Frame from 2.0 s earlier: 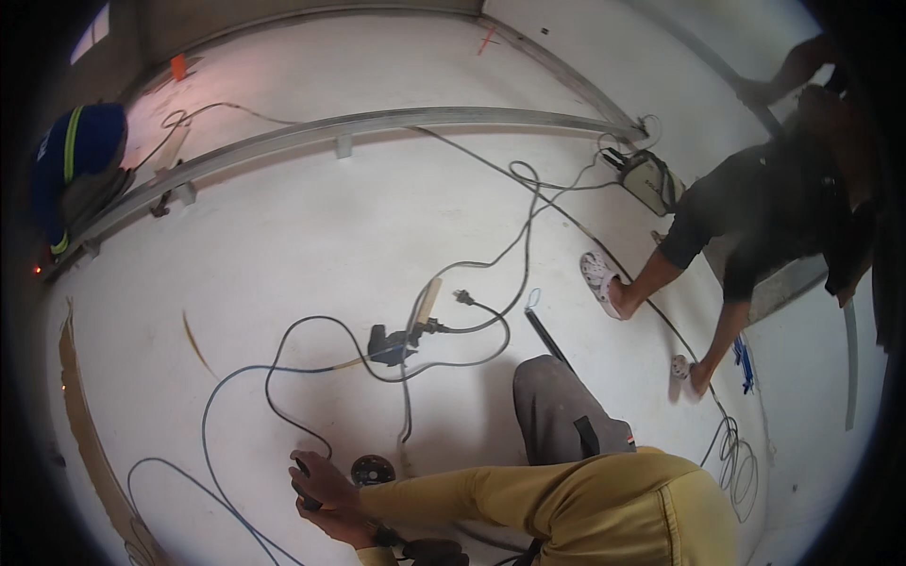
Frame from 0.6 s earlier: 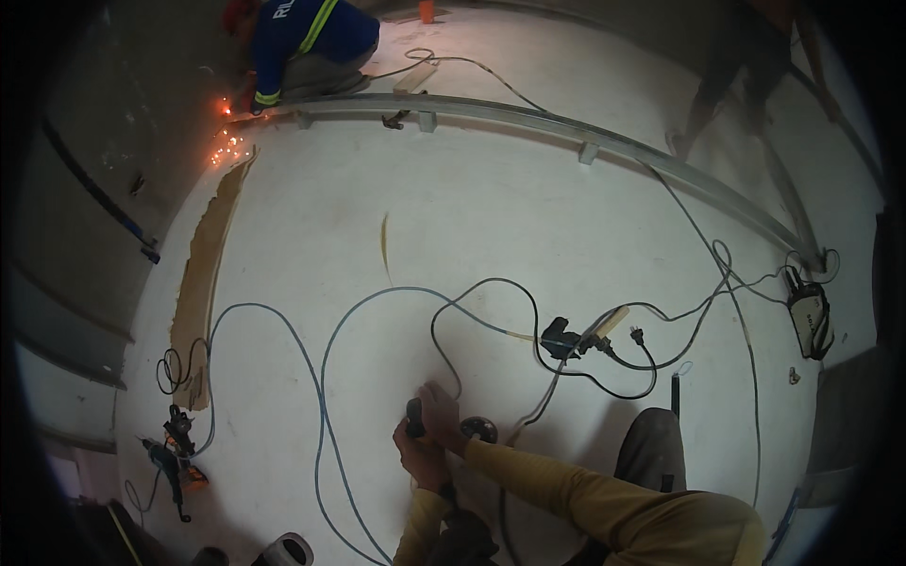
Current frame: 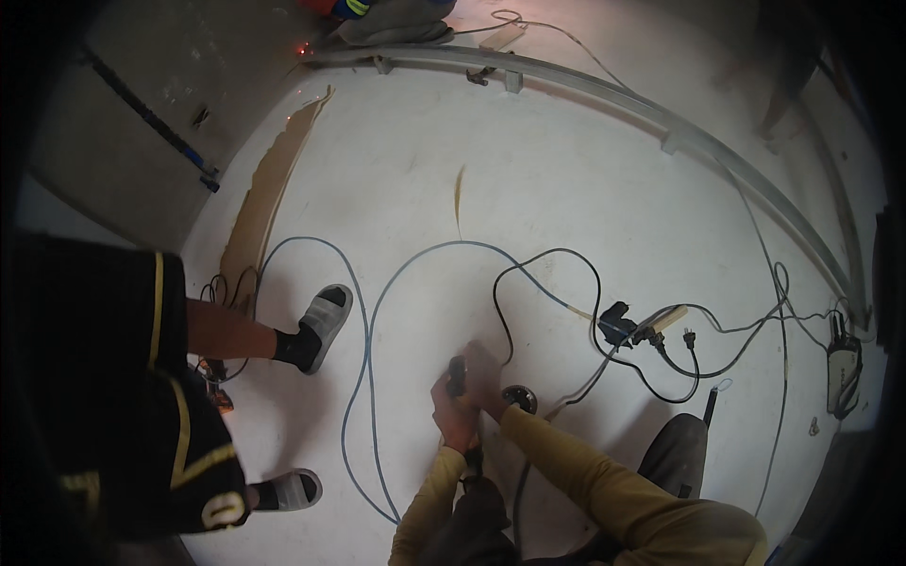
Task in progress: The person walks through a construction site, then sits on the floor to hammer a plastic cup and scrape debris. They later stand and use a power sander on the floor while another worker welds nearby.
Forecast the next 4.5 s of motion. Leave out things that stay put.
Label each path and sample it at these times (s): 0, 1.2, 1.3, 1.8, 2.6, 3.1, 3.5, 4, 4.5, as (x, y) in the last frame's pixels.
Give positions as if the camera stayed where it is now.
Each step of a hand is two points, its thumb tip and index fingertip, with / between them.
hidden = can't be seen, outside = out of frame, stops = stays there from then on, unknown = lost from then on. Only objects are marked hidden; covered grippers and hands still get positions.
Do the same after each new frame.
orange angle grinder: (459, 386) (473, 386) (470, 388) (465, 387) (460, 388) (463, 383) (450, 363) (471, 343) (474, 343)
left hand: (477, 391)/(448, 374) (483, 399)/(457, 366) (480, 400)/(453, 367) (481, 399)/(449, 370) (475, 399)/(446, 369) (468, 378)/(454, 365) (458, 373)/(438, 355) (472, 385)/(452, 366) outside/(365, 522)
right hand: (461, 354)/(464, 348) (480, 355)/(479, 347) (477, 356)/(476, 348) (472, 356)/(469, 345) (464, 354)/(469, 343) (467, 428)/(485, 388) (459, 405)/(477, 365) (488, 378)/(495, 341) (494, 384)/(499, 343)

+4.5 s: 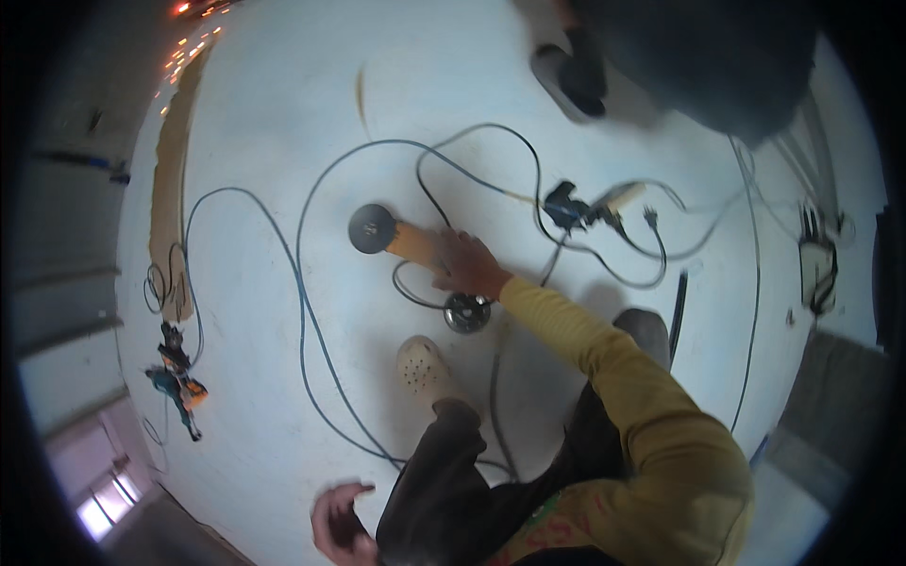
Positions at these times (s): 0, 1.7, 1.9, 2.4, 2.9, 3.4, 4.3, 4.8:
orange angle grinder: (405, 241) hidden hidden (390, 122) (390, 122) hidden hidden hidden
left hand: (358, 530)/(326, 478) outside outside outside outside outside outside unknown
right hand: (438, 281)/(434, 235) outside outside outside outside unknown

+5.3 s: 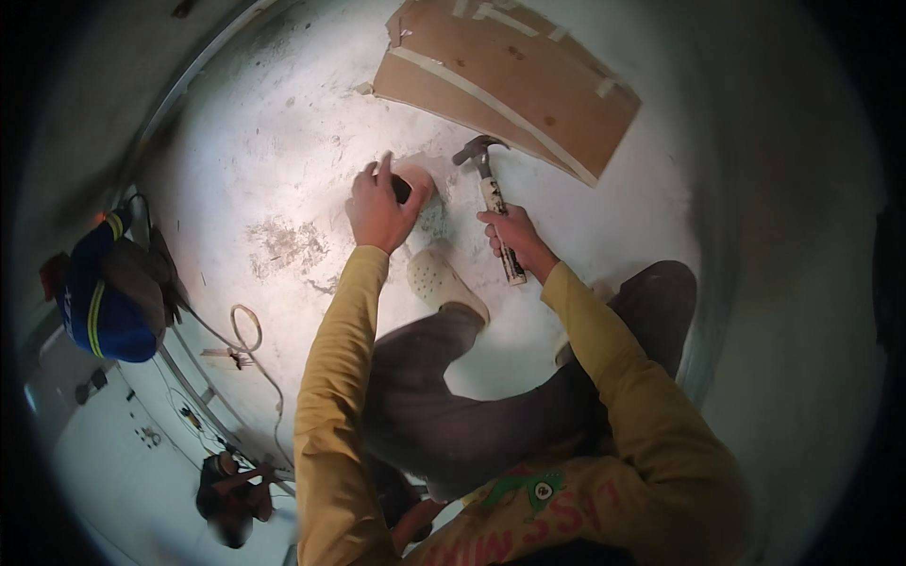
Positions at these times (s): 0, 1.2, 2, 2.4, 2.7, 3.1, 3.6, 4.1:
claw hammer with worn black handle: (494, 204) (478, 179) (501, 184) (486, 200) (498, 185) (501, 181) (494, 165) (486, 147)
left hand: (421, 192)/(385, 161) (408, 195)/(378, 162) (399, 191)/(362, 171) (396, 188)/(359, 171) (391, 175)/(360, 168) (380, 172)/(365, 177) stops
right hand: (482, 212)/(489, 216) (460, 193)/(466, 196) (470, 203)/(476, 208) (460, 221)/(467, 225) (476, 204)/(484, 206) (481, 198)/(488, 198) (474, 186)/(478, 188) (470, 174)/(477, 175)

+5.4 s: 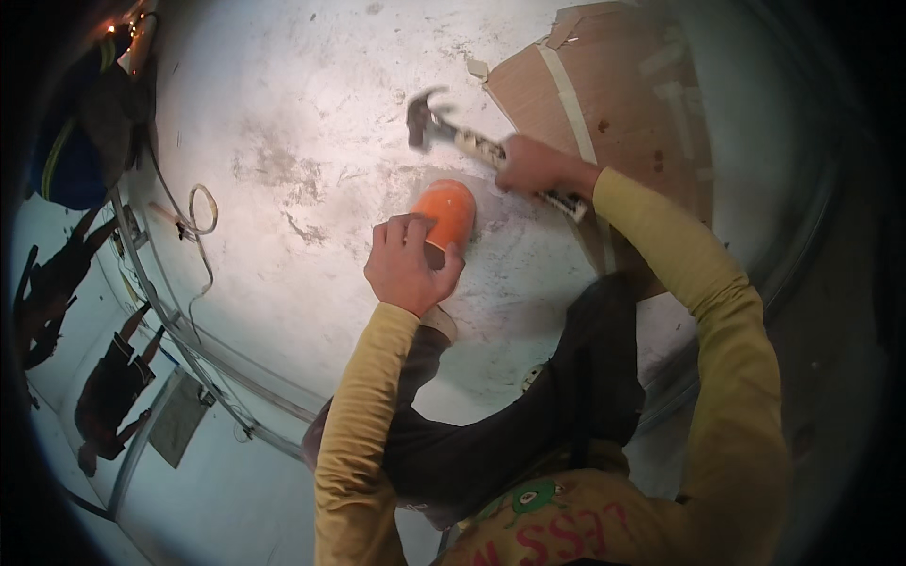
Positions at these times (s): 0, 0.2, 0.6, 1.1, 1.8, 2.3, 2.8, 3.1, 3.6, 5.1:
claw hammer with worn black handle: (488, 153) (483, 134) (577, 225) (511, 276) (499, 291) (484, 280) (426, 275) (428, 269) (428, 291) (461, 283)
left hand: (448, 244)/(433, 222) (447, 243)/(432, 222) (452, 225)/(429, 205) (351, 286)/(337, 233) (336, 295)/(334, 281) (352, 300)/(350, 291) (362, 297)/(357, 290) (365, 298)/(357, 290) (363, 301)/(349, 294) (365, 249)/(382, 209)
right hand: (502, 187)/(509, 183) (499, 181)/(506, 179) (586, 248)/(593, 233) (507, 293)/(531, 273) (497, 301)/(519, 281) (481, 295)/(497, 280) (414, 292)/(433, 279) (407, 292)/(431, 281) (429, 309)/(448, 296) (512, 211)/(498, 173)

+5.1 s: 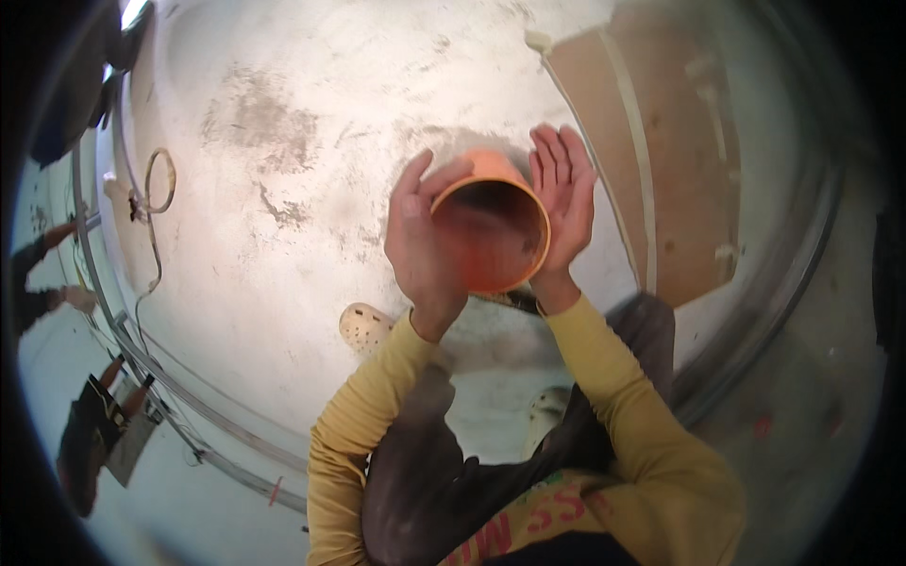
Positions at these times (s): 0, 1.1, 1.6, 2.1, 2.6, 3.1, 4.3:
left hand: (403, 192)/(424, 150) (450, 177)/(456, 155) (411, 265)/(424, 197) (435, 158)/(457, 142) (431, 161)/(463, 156) (435, 167)/(474, 151) (439, 163)/(442, 130)
right hand: (587, 179)/(562, 139) (504, 193)/(465, 168) (552, 235)/(522, 176) (544, 188)/(514, 153) (613, 375)/(632, 315) (589, 333)/(617, 261) (480, 195)/(472, 149)

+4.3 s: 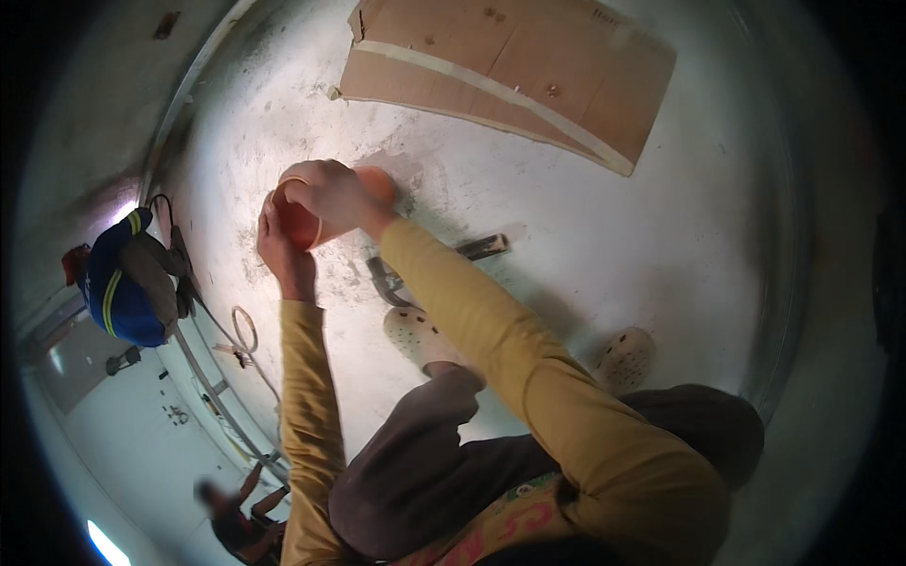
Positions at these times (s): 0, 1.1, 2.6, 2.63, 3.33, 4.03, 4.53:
left hand: (266, 203)/(279, 188) (263, 214)/(286, 195) (267, 211)/(289, 193) (269, 212)/(290, 195) (272, 210)/(297, 193) (284, 164)/(304, 154) (270, 211)/(297, 173)
right hand: (288, 200)/(284, 185) (330, 213)/(348, 166) (382, 259)/(411, 157) (391, 269)/(423, 160) (401, 186)/(441, 142) (287, 182)/(292, 186) (302, 183)/(297, 170)

